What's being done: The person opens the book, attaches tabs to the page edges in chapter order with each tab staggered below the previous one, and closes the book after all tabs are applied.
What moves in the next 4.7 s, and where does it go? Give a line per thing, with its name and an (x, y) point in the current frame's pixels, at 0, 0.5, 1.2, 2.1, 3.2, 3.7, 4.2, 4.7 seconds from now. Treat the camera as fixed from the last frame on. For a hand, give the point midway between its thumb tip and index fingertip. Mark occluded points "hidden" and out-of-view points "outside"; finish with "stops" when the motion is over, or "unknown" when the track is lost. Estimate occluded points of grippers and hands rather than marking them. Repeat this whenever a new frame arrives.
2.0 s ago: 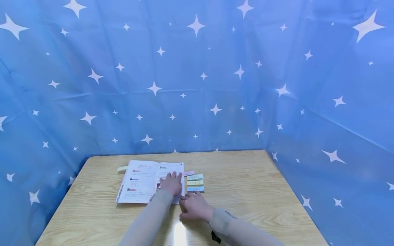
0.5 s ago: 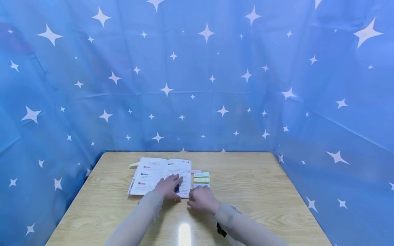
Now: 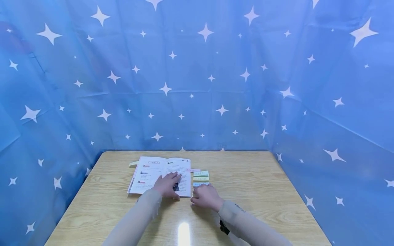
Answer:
right hand: (200, 201) (198, 203) (195, 203) (198, 203) (192, 199) (192, 203) (192, 206) (189, 193)

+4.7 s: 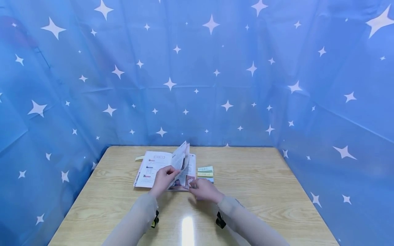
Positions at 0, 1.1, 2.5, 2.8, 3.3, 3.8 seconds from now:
left hand: (183, 173) (179, 173) (145, 181) (143, 185) (144, 183) (152, 167)
right hand: (193, 189) (198, 171) (176, 191) (173, 192) (167, 191) (166, 192)

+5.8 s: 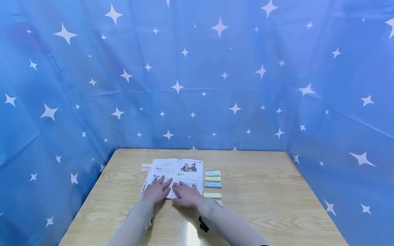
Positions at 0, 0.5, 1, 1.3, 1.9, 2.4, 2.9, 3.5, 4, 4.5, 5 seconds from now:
right hand: (176, 193) (176, 183) (178, 173) (180, 169) (180, 170) (180, 181) (177, 197) (194, 185) (213, 181) (216, 179) (221, 172)

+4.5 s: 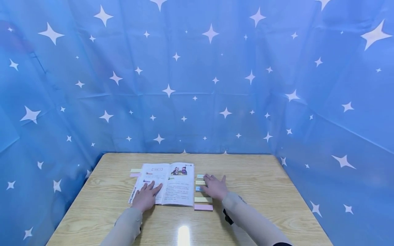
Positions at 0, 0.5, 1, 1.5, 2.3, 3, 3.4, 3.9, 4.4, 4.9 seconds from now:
green sticky tab pad: (204, 176) (206, 174) (207, 173) (206, 175) (211, 173) (202, 169) (199, 171) (198, 171) (198, 173) (195, 176)
left hand: (162, 190) (162, 190) (163, 190) (163, 190) (165, 188) (184, 175) (195, 173) (198, 175) (197, 177) (194, 178)
right hand: (207, 182) (212, 176) (214, 176) (215, 177) (219, 175) (211, 172) (208, 172) (209, 174) (207, 174) (210, 173)

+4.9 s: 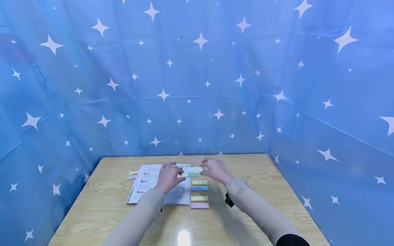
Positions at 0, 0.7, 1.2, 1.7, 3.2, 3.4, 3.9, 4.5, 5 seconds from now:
green sticky tab pad: (191, 175) (200, 203) (202, 213) stops
single green sticky tab: (194, 169) (198, 169) (198, 170) (198, 172) (194, 180) stops
left hand: (189, 177) (198, 205) (199, 215) (198, 218) (193, 184) (193, 184) (194, 187) stops
right hand: (205, 171) (207, 171) (207, 174) (207, 177) (201, 182) (202, 182) (203, 184) (205, 184) (206, 180)

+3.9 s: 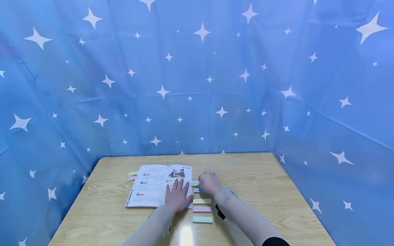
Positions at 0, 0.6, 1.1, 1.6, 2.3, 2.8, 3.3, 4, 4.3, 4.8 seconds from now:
left hand: (196, 189) (196, 190) (193, 189) (193, 188) (193, 190) (195, 188) (196, 194) (186, 198) stops
right hand: (206, 186) (207, 186) (209, 182) (195, 207) (192, 216) (193, 216) (192, 215) (197, 211) stops

